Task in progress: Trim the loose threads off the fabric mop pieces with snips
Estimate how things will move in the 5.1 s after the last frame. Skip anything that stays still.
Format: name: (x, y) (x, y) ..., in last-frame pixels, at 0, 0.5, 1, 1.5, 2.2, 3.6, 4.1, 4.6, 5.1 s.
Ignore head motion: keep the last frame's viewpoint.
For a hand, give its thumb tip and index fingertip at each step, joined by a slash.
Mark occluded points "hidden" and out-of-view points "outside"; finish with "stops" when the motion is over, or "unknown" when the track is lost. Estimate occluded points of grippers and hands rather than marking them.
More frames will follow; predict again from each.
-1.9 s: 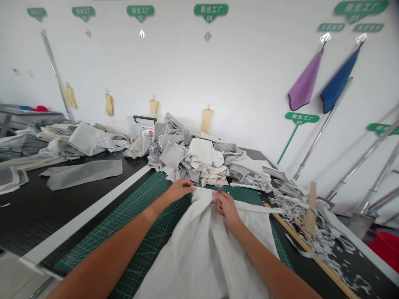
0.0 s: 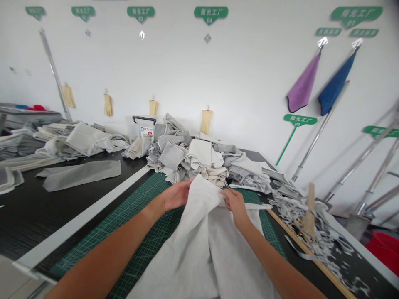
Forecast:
small thread snips: (227, 186) (227, 190) (226, 191) (216, 200) (217, 198) (218, 200) (218, 199) (216, 200) hidden
left hand: (194, 181)/(200, 187) (198, 189)/(204, 195) (199, 193)/(201, 196) (206, 197)/(209, 198) (204, 191)/(203, 199) (205, 193)/(206, 195) stops
right hand: (223, 191)/(228, 198) (223, 193)/(227, 200) (225, 193)/(224, 200) (210, 196)/(208, 195) (210, 196)/(214, 202) (211, 198)/(213, 204) (212, 195)/(211, 199) (211, 199)/(209, 201) (213, 197)/(211, 205)

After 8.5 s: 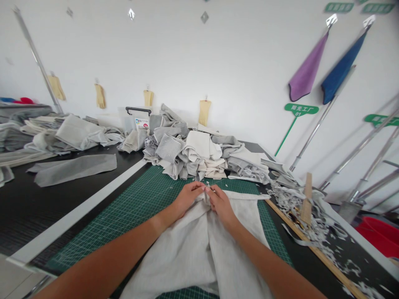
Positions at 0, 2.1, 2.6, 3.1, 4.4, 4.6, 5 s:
light grey fabric mop piece: (204, 241) hidden hidden (238, 216) (217, 243) stops
small thread snips: (211, 189) hidden hidden hidden (217, 197) (217, 198) (220, 195)

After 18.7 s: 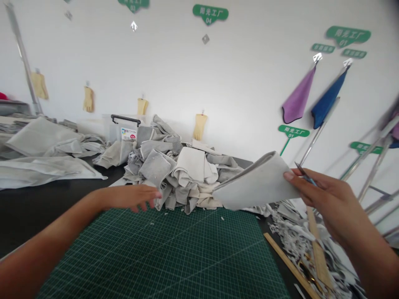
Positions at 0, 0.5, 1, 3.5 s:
small thread snips: (306, 175) (291, 258) hidden (296, 247)
light grey fabric mop piece: (259, 184) outside outside outside
left hand: (157, 192)/(156, 200) outside (224, 294)/(221, 296) (181, 230)/(182, 226)
right hand: (288, 174)/(287, 175) (272, 259)/(276, 270) unknown

